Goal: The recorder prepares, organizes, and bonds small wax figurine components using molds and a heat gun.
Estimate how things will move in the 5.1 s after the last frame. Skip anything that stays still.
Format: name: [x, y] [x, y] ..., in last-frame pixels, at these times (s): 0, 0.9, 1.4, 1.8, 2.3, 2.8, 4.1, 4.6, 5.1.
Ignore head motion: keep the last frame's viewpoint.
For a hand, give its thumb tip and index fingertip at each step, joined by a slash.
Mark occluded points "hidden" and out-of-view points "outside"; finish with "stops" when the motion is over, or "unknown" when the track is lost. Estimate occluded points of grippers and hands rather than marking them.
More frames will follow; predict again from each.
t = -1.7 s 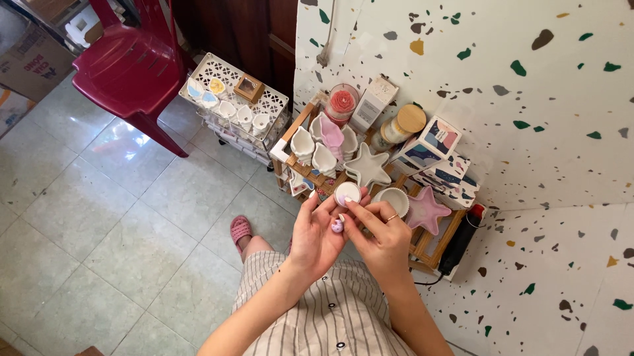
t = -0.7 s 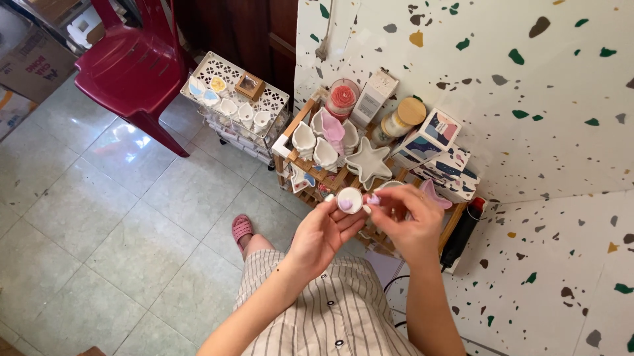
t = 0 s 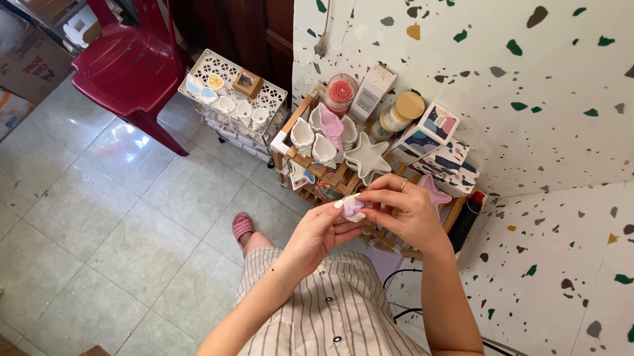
white tealight with purple decoration: [353, 208] [357, 211] [357, 213] [347, 209] [261, 206] outside outside outside outside
small lilac wax figurine: [355, 205] [358, 208] [357, 210] [348, 207] [267, 204] [28, 248] outside outside outside
left hand: [336, 203]/[359, 202] [340, 205]/[360, 203] [339, 207]/[360, 206] [331, 203]/[354, 203] [265, 200]/[292, 197] [92, 233]/[129, 217] unknown
right hand: [365, 213]/[361, 195] [371, 217]/[366, 201] [369, 219]/[365, 203] [363, 216]/[359, 195] [288, 217]/[284, 195] [113, 245]/[82, 227] outside outside outside

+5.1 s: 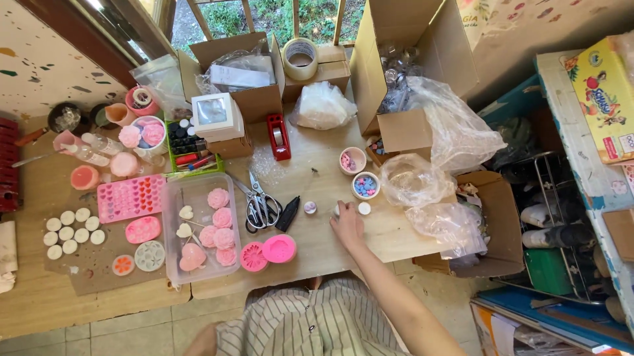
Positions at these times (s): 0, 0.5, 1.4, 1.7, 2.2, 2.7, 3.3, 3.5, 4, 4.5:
left hand: [216, 332]/[224, 324] [255, 265]/[257, 245] [251, 235]/[250, 219] [254, 235]/[253, 219] [269, 227]/[269, 211] [303, 170]/[311, 165] [299, 140]/[328, 139] [291, 132]/[331, 134] [277, 133]/[318, 130] [276, 134]/[315, 131]
right hand: [334, 219]/[340, 203] [353, 162]/[356, 157] [353, 158]/[356, 158] [356, 163]/[356, 161] [349, 168]/[352, 163] [347, 161]/[351, 158] [342, 167]/[341, 161] [342, 165]/[342, 162] [343, 164]/[350, 164] [347, 167]/[351, 163]

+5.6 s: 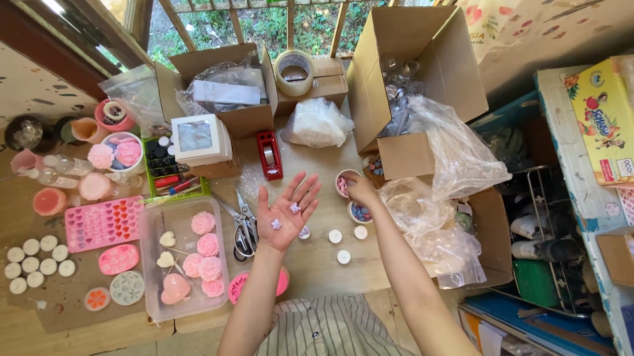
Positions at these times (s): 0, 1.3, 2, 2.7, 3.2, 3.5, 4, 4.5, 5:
purple wax piece: [294, 208] [297, 207] [302, 205] [298, 207] [302, 206] [303, 200] [312, 211] [311, 212] [298, 218]
purple wax piece: [275, 224] [276, 223] [279, 222] [276, 224] [279, 223] [284, 220] [293, 223] [296, 224] hidden
purple wax piece: hidden hidden hidden hidden hidden hidden [311, 203] [310, 208] [297, 211]
left hand: [260, 184]/[303, 173] [256, 184]/[306, 171] [256, 181]/[313, 169] [251, 184]/[308, 170] [254, 183]/[310, 169] [258, 184]/[311, 165] [260, 189]/[314, 166] [283, 191]/[319, 178] [273, 192]/[303, 181]
right hand: [347, 188]/[343, 177] [353, 189]/[354, 178] [363, 186]/[362, 183] [348, 183]/[346, 175] [351, 186]/[350, 178] [355, 192]/[357, 190] [301, 232]/[309, 220] [293, 231]/[298, 228] [354, 189]/[358, 190]

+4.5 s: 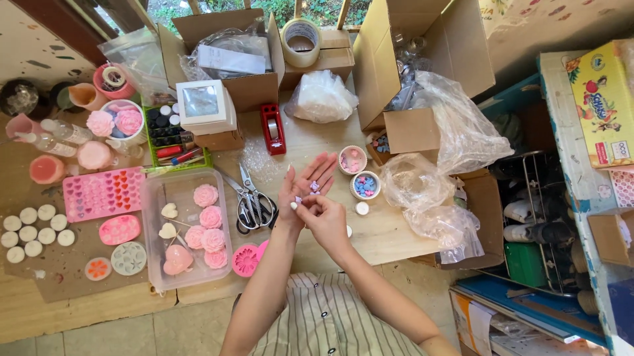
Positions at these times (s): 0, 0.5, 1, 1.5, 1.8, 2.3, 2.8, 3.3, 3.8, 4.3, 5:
purple wax piece: [315, 188] [300, 194] [293, 199] [287, 206] [288, 207] [287, 200] [286, 204] [286, 203] [282, 205] [283, 203] [278, 208]
purple wax piece: [314, 184] [299, 187] [291, 192] [285, 199] [286, 200] [285, 192] [284, 197] [283, 196] [280, 198] [280, 195] [276, 202]
bunch of small purple wax pieces: hidden hidden [376, 169] [370, 178] [367, 184] [362, 194] hidden hidden hidden hidden hidden
left hand: [287, 165]/[324, 153] [275, 167]/[307, 157] [266, 170]/[298, 160] [262, 178]/[293, 168] [263, 179]/[293, 169] [262, 171]/[293, 161] [263, 176]/[292, 167] [264, 176]/[293, 166] [260, 178]/[288, 168] [259, 176]/[287, 165] [255, 182]/[282, 170]
right hand: [296, 207]/[301, 204] [356, 168]/[360, 168] [379, 158]/[369, 156] [352, 164]/[355, 160] [349, 162]/[358, 161] [371, 176]/[354, 169] [349, 159]/[353, 158] [350, 162]/[353, 160] [352, 158]/[358, 160] [356, 157]/[354, 153] [349, 163]/[354, 159]

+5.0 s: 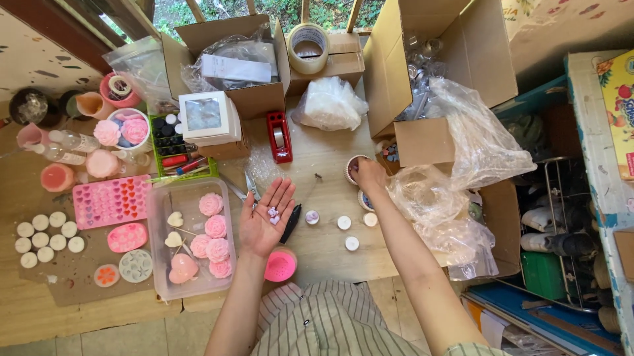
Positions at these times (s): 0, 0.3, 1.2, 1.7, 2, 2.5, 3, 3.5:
purple wax piece: [274, 219] [270, 218] [270, 233] [267, 235] [277, 234] [277, 235] [270, 230] [271, 240]
purple wax piece: [272, 212] [269, 211] [268, 225] [266, 227] [276, 226] [275, 227] [269, 222] [270, 232]
plain white tealight: [352, 243] [352, 243] [352, 243] [352, 243] [352, 243] [352, 243] [352, 243] [337, 245]
left hand: [251, 192]/[279, 180] [247, 192]/[275, 179] [248, 201]/[278, 190] [244, 204]/[274, 192] [247, 201]/[287, 190] [247, 201]/[288, 191] [241, 199]/[280, 188] [247, 207]/[283, 198]
right hand: [351, 169]/[356, 165] [361, 182]/[365, 186] [380, 207]/[375, 206] [385, 208]/[382, 205] [383, 222]/[377, 209] [381, 217]/[374, 207] [367, 221]/[373, 210] [330, 227]/[342, 214]

